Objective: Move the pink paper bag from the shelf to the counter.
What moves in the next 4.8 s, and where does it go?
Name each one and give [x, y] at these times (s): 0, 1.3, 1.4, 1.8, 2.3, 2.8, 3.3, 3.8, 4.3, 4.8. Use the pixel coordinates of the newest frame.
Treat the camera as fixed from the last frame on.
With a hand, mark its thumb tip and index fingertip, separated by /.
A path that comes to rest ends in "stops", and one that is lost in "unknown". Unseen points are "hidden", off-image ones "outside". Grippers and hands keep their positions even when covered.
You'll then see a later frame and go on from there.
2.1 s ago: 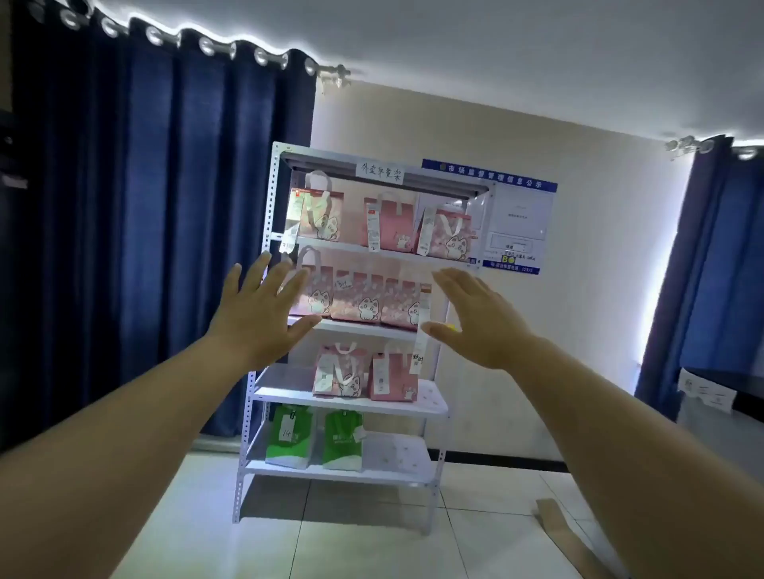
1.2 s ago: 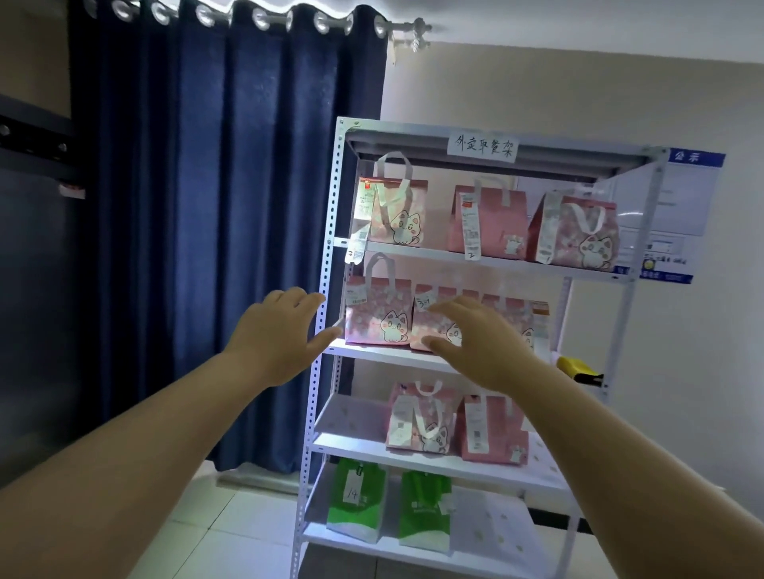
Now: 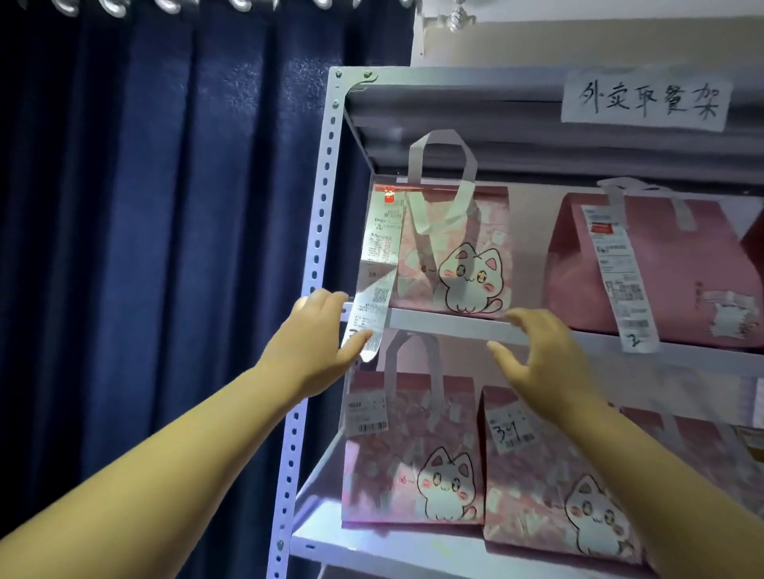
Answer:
left hand: [368, 326]/[346, 291] [363, 268]/[350, 252] [369, 260]/[356, 247] [483, 285]/[466, 278] [608, 301]/[567, 288] [584, 297]/[567, 311] [587, 285]/[562, 274] [702, 289]/[668, 286] outside outside
right hand: [492, 346]/[504, 318] [496, 286]/[508, 269] [507, 280]/[514, 270] [576, 290]/[577, 289] [728, 296]/[754, 277] [713, 302]/[739, 295] [728, 294]/[753, 276] outside outside outside

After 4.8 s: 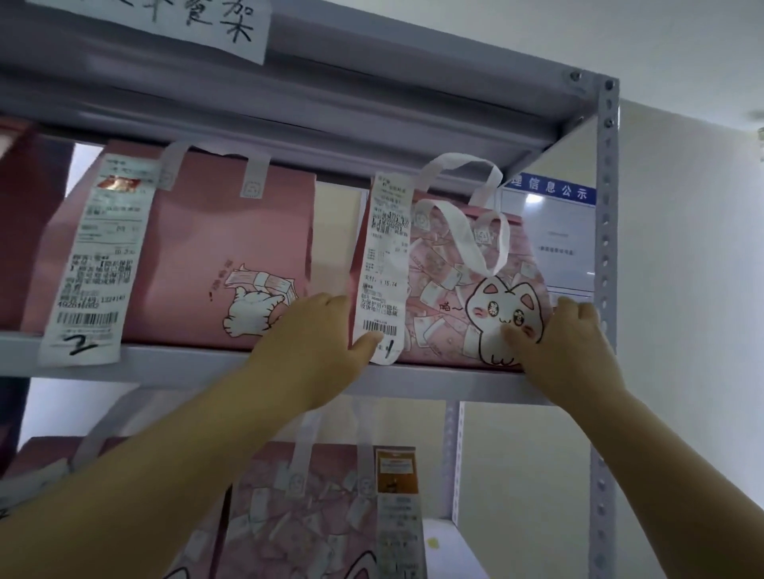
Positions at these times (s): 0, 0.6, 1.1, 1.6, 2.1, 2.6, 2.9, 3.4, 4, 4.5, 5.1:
pink cat bag with receipt marked 1: [451, 281] [447, 280] [437, 288] stops
left hand: [384, 324]/[362, 312] [372, 327]/[352, 316] [336, 316]/[316, 297] outside outside outside outside outside outside outside outside
right hand: [507, 331]/[553, 312] [507, 327]/[540, 309] [475, 307]/[501, 285] [190, 450]/[245, 410] outside outside outside outside outside outside outside

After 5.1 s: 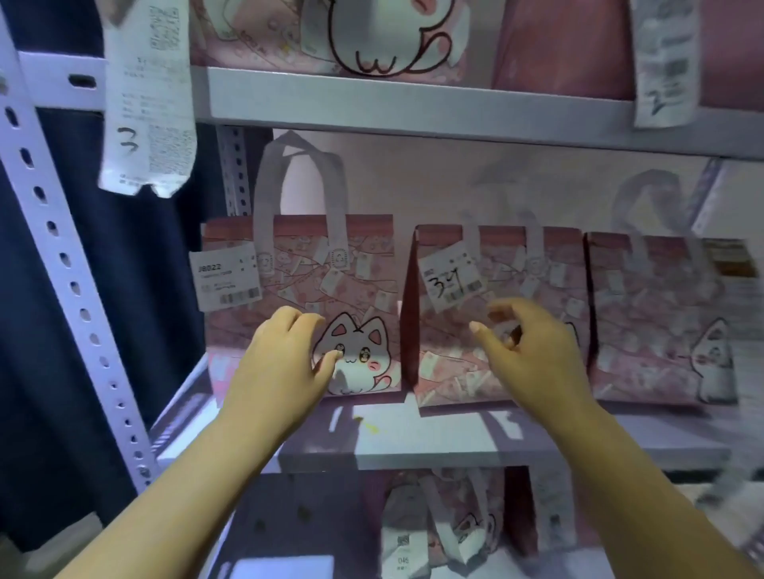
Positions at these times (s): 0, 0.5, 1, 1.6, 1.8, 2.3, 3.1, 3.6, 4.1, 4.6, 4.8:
pink cat bag with long orange-topped receipt: [663, 320] [663, 320] [663, 320] [663, 320] [663, 320] [663, 320] [669, 318] outside outside outside hidden
left hand: [336, 351]/[319, 319] [441, 344]/[415, 315] [433, 347]/[413, 329] [519, 342]/[492, 313] [578, 361]/[551, 333] [632, 377]/[593, 337] [627, 376]/[603, 352] [703, 387]/[683, 363] outside outside outside
right hand: [474, 323]/[485, 307] [579, 323]/[595, 300] [572, 323]/[579, 295] [638, 335]/[641, 314] [696, 360]/[701, 342] outside [759, 363]/[750, 346] outside outside unknown

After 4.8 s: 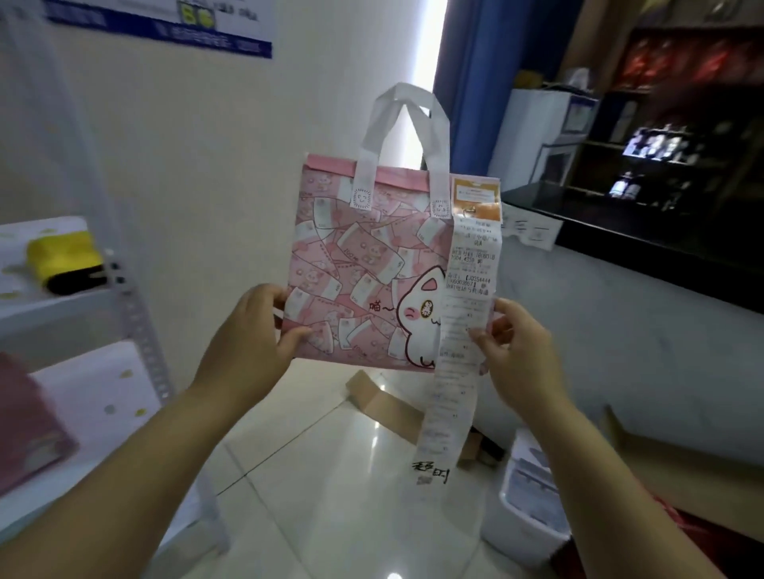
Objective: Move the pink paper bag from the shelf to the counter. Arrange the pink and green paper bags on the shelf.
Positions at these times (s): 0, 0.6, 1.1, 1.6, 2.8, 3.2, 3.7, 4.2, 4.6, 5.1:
pink cat bag with long orange-topped receipt: [384, 265] [506, 187] [556, 149] [560, 156] [562, 149] [562, 149] hidden hidden hidden hidden
left hand: [310, 325]/[293, 304] [450, 225]/[441, 211] [505, 182]/[498, 171] [517, 184]/[512, 176] [508, 183]/[501, 177] [445, 197]/[437, 193] [315, 250]/[303, 249] [104, 329]/[84, 334] outside outside
right hand: [471, 327]/[472, 306] [557, 243]/[559, 228] [591, 194]/[597, 185] [589, 192]/[594, 185] [565, 175]/[570, 171] [489, 197]/[492, 195] [365, 233]/[366, 228] [190, 282]/[189, 274] [21, 280]/[20, 271] outside

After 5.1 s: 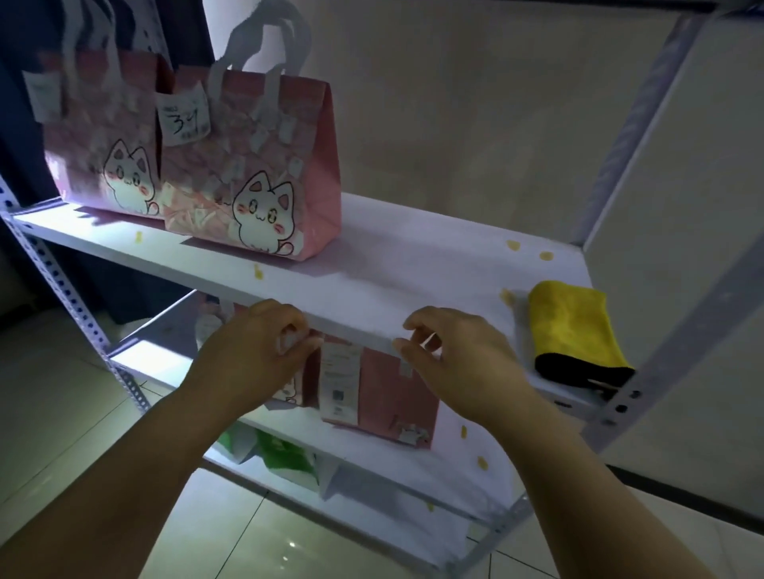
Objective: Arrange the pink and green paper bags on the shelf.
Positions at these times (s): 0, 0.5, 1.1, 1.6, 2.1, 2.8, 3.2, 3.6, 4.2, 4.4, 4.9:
pink cat bag with receipt 046: [215, 325] [215, 325] [215, 325] [248, 336] [252, 336] [245, 342] stops
plain pink bag with receipt 366: [376, 394] [376, 394] [376, 394] [376, 394] [376, 394] [376, 394] [376, 394] [393, 380] [398, 382] [408, 387] [408, 387]
left hand: [318, 335]/[306, 330] [159, 355]/[161, 346] [190, 378]/[185, 368] [205, 366]/[202, 364] [204, 367]/[204, 360] [241, 408]/[246, 388] [311, 416]/[310, 384] [326, 421]/[324, 390] [319, 419]/[317, 388] [303, 425]/[303, 395] [198, 442]/[206, 424]
right hand: [394, 336]/[397, 319] [236, 371]/[253, 376] [272, 394]/[293, 388] [280, 388]/[291, 391] [277, 391]/[300, 382] [306, 422]/[326, 405] [393, 441]/[427, 423] [407, 445]/[430, 418] [400, 443]/[424, 421] [390, 449]/[417, 433] [272, 459]/[293, 446]

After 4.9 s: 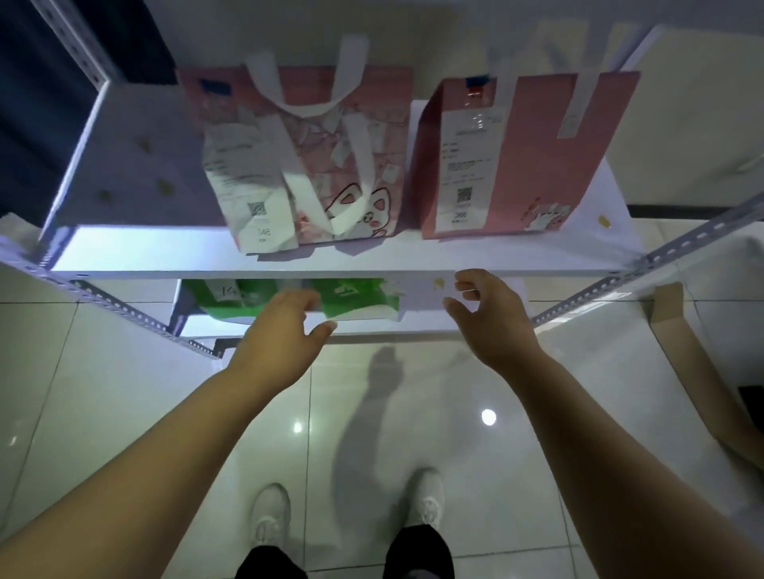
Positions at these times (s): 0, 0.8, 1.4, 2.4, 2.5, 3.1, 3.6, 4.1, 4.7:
left hand: [333, 316]/[319, 292] [214, 360]/[206, 348] [210, 313]/[198, 306] [278, 331]/[272, 313] [296, 330]/[291, 312] [336, 323]/[317, 294] [334, 320]/[317, 292] [337, 337]/[327, 310] [369, 338]/[368, 314]
right hand: [446, 295]/[455, 273] [290, 343]/[295, 330] [275, 313]/[283, 312] [339, 319]/[341, 312] [358, 321]/[360, 314] [387, 318]/[389, 304] [387, 318]/[388, 304] [393, 333]/[399, 323] [437, 340]/[440, 330]

